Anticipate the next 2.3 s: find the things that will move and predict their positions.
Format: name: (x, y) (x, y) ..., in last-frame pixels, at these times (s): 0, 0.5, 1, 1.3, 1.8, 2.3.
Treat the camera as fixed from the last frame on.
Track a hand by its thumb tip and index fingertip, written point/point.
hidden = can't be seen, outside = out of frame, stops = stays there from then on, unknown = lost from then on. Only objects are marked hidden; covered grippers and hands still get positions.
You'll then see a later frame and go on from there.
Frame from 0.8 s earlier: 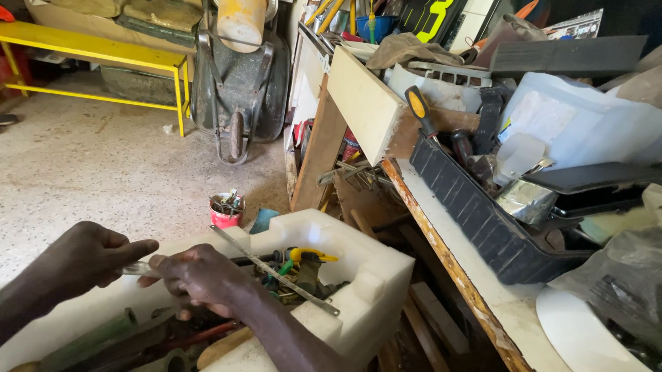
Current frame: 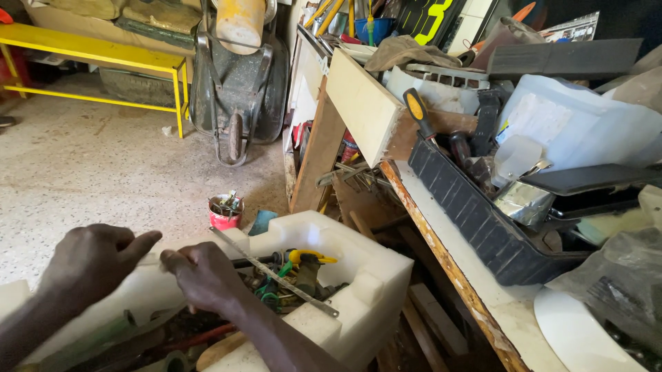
small shiny metal strip: (151, 260) (157, 250) (175, 241) (131, 278) (135, 278) (139, 278)
left hand: (156, 237)/(122, 270) (155, 228)/(133, 258) (171, 235)/(161, 243) (150, 251)/(104, 273) (177, 239)/(173, 248) (157, 254)/(110, 279)
right hand: (161, 253)/(160, 277) (173, 246)/(162, 263) (184, 233)/(190, 263) (139, 279)/(138, 301) (191, 232)/(199, 259) (148, 269)/(144, 298)

